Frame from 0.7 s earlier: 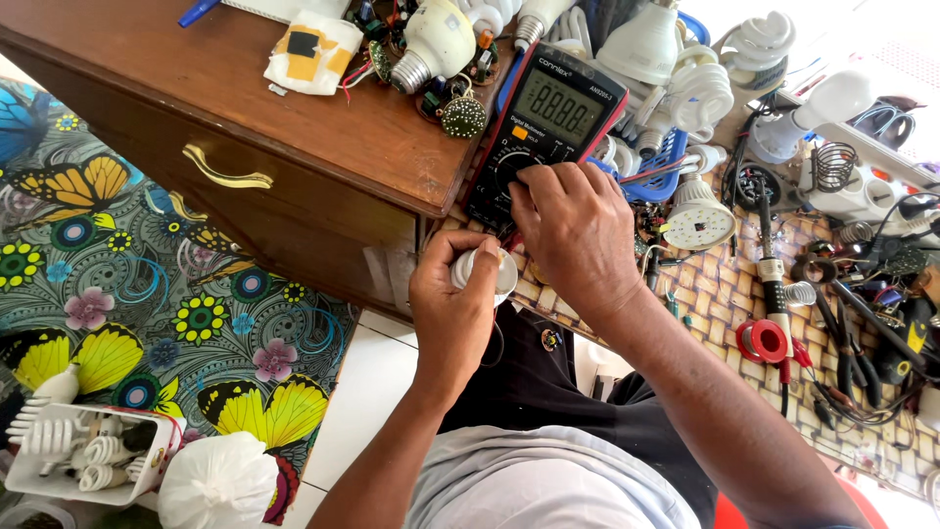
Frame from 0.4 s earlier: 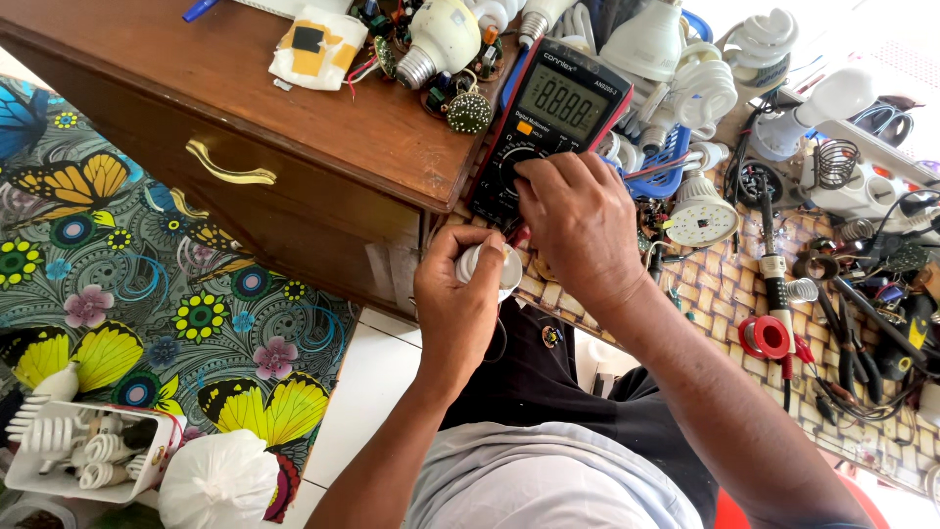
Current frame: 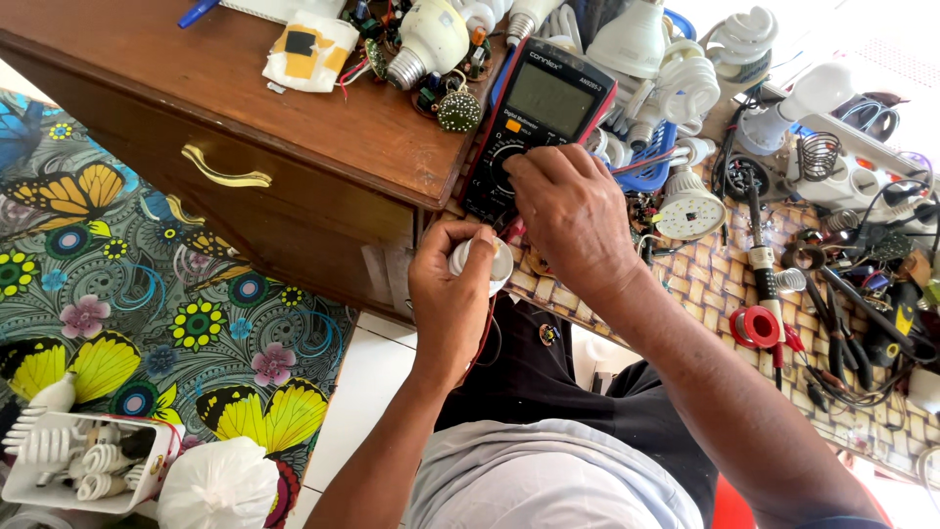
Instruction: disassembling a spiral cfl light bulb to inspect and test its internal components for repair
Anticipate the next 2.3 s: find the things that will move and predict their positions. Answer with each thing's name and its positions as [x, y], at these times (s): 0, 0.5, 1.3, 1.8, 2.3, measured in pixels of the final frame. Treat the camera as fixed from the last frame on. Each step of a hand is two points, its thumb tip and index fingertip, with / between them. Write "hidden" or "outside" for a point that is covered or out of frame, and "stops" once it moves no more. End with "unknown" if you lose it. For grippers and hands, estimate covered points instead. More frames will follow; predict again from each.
white round bulb base: [483, 263] [486, 264] [567, 264] stops
red and black test leads: [646, 162] [646, 162] [614, 169] [615, 164] [618, 161]
multimeter rotary dial: [508, 165] [513, 163] [534, 171] stops
left hand: [484, 236]/[489, 235] [491, 239]/[494, 236] [577, 232]/[575, 241] stops
right hand: [515, 173]/[514, 167] [524, 179]/[514, 172] [718, 173]/[689, 158] [683, 157]/[667, 155] [692, 147]/[684, 147]

